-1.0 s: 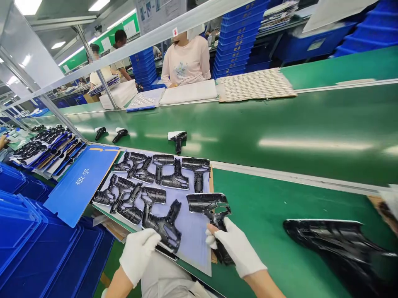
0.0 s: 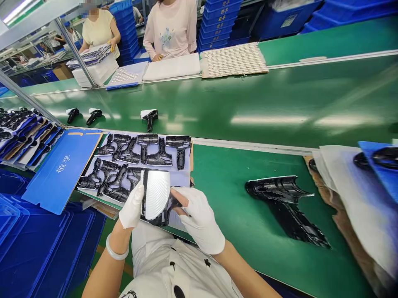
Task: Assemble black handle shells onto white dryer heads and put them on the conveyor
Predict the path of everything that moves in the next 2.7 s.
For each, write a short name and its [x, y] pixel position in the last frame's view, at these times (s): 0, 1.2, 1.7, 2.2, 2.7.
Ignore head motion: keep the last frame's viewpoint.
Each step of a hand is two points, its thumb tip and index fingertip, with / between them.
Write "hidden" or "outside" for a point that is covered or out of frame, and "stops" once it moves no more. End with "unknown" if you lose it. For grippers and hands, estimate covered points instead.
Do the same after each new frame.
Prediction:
black and white dryer shell half with rear ring: [160, 197] [156, 199] [182, 192] [177, 216] [187, 208]
black and white dryer shell half: [146, 199] [144, 201] [174, 199] [170, 221] [178, 212]
left hand: [139, 184]/[147, 179] [162, 190]/[159, 183] [152, 203]/[159, 175] [181, 218]/[162, 178] [159, 205]/[148, 172]

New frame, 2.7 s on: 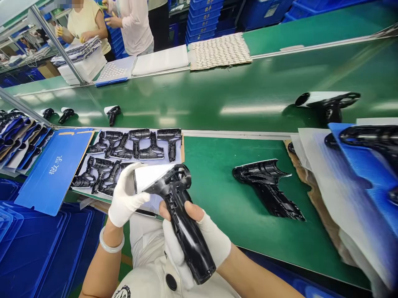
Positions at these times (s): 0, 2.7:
black and white dryer shell half with rear ring: [174, 195] [190, 194]
black and white dryer shell half: [167, 199] [184, 210]
left hand: [149, 195]/[138, 165] [149, 197]/[141, 173]
right hand: [185, 198]/[169, 219] [157, 188]/[154, 183]

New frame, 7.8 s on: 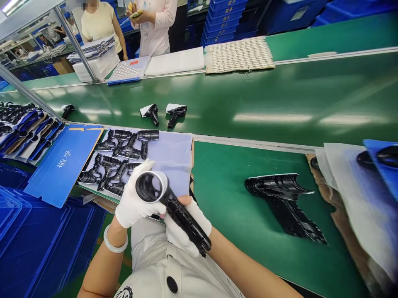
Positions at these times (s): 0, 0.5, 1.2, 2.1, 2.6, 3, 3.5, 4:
black and white dryer shell half with rear ring: [167, 197] [172, 195] [175, 195] [175, 190] [181, 194] [185, 203] [190, 206] [180, 206]
black and white dryer shell half: [160, 203] [166, 203] [169, 200] [172, 204] [178, 210] [177, 212] [183, 215] [173, 214]
left hand: [165, 213]/[153, 165] [163, 208]/[145, 170] [136, 182]/[142, 168] [176, 214]/[147, 170] [174, 216]/[148, 171] [183, 230]/[155, 172] [178, 228]/[158, 172] [151, 180]/[157, 178]
right hand: [173, 195]/[162, 216] [184, 192]/[165, 222] [170, 232]/[168, 229] [156, 209]/[155, 209] [163, 189]/[171, 195] [177, 168]/[171, 167] [174, 175]/[173, 173] [185, 178]/[172, 173]

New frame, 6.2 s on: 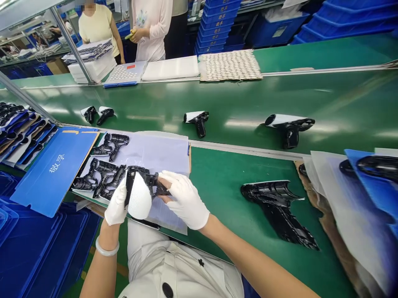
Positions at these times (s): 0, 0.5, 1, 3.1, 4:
black and white dryer shell half with rear ring: [144, 190] [143, 193] [150, 218] [166, 208] [166, 212]
black and white dryer shell half: [129, 187] [133, 196] [145, 225] [163, 224] [160, 227]
left hand: [122, 183]/[134, 172] [125, 191]/[139, 175] [158, 227]/[141, 186] [171, 236]/[143, 185] [154, 209]/[142, 185]

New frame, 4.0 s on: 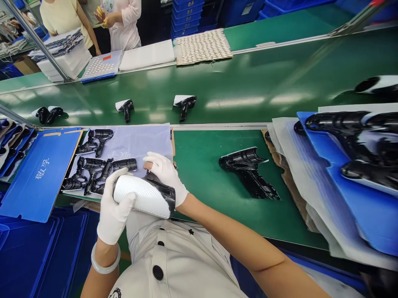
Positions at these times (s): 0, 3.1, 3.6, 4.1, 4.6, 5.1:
black and white dryer shell half with rear ring: [148, 191] [172, 100] stops
black and white dryer shell half: [144, 204] [173, 103] stops
black and white dryer shell half with rear ring: [124, 166] [134, 175] [128, 184] [138, 202] [140, 183] [137, 186]
black and white dryer shell half: [100, 184] [100, 184] [119, 191] [134, 209] [138, 191] [135, 192]
left hand: [134, 189]/[124, 171] [88, 184]/[95, 178] [111, 178]/[125, 171] [141, 219]/[124, 173] [129, 197]/[109, 171] [131, 189]/[110, 170]
right hand: [148, 167]/[140, 169] [147, 179]/[145, 174] [143, 182]/[133, 174] [128, 198]/[141, 208] [145, 181]/[142, 206] unknown

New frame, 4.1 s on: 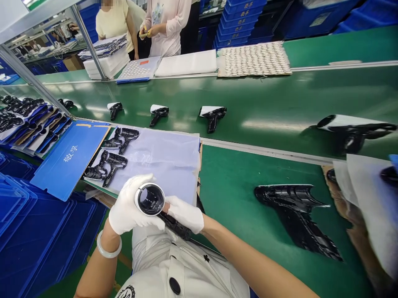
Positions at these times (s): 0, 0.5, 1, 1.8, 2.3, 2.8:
black and white dryer shell half with rear ring: [162, 210] [170, 192] [168, 194] stops
black and white dryer shell half: [156, 216] [164, 199] [163, 199] [165, 204] [166, 206] [163, 207]
left hand: [164, 229]/[152, 177] [155, 202]/[138, 171] [160, 196]/[139, 170] [170, 216]/[145, 173] [165, 204]/[142, 170] [173, 207]/[142, 169]
right hand: [151, 202]/[161, 216] [174, 191]/[166, 215] unknown

